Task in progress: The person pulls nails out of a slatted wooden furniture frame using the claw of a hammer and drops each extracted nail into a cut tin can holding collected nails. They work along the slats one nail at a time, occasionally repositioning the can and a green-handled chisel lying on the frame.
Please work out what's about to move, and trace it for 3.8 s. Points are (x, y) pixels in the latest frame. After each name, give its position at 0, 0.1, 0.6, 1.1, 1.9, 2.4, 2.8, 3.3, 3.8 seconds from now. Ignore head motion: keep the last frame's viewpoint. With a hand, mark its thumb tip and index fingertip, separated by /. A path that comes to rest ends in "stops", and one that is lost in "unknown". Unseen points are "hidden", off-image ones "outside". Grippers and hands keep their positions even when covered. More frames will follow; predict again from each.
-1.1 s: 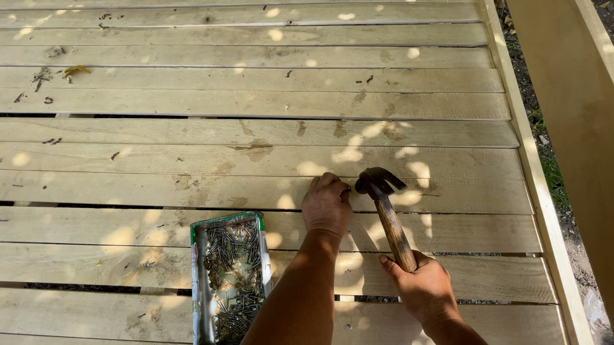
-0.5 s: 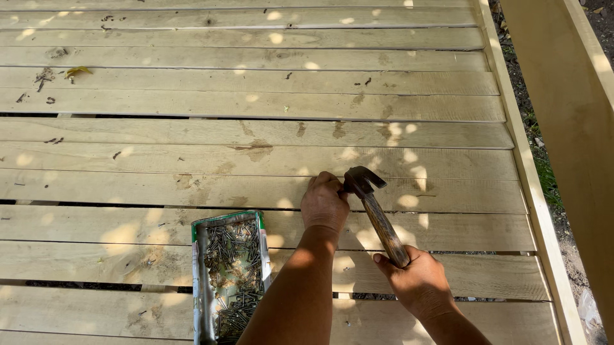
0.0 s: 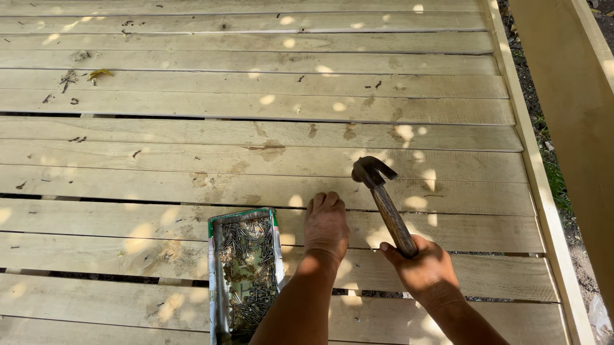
claw hammer with wooden handle: (390, 214) (398, 216) (387, 225) (385, 220) (391, 222) (343, 244) (341, 244) (336, 243) (329, 245)
left hand: (338, 221)/(340, 211) (338, 218)/(340, 210) (346, 221)/(343, 210) (341, 222)/(342, 211) (343, 223)/(346, 209) (266, 240)/(269, 216) (272, 276)/(280, 253) (276, 251)/(277, 254) (270, 267)/(276, 250)
right hand: (382, 250)/(398, 264) (381, 250)/(392, 260) (379, 254)/(393, 265) (381, 255)/(395, 265) (378, 255)/(393, 267) (330, 275)/(349, 290) (331, 272)/(353, 286) (324, 272)/(344, 283) (320, 274)/(342, 283)

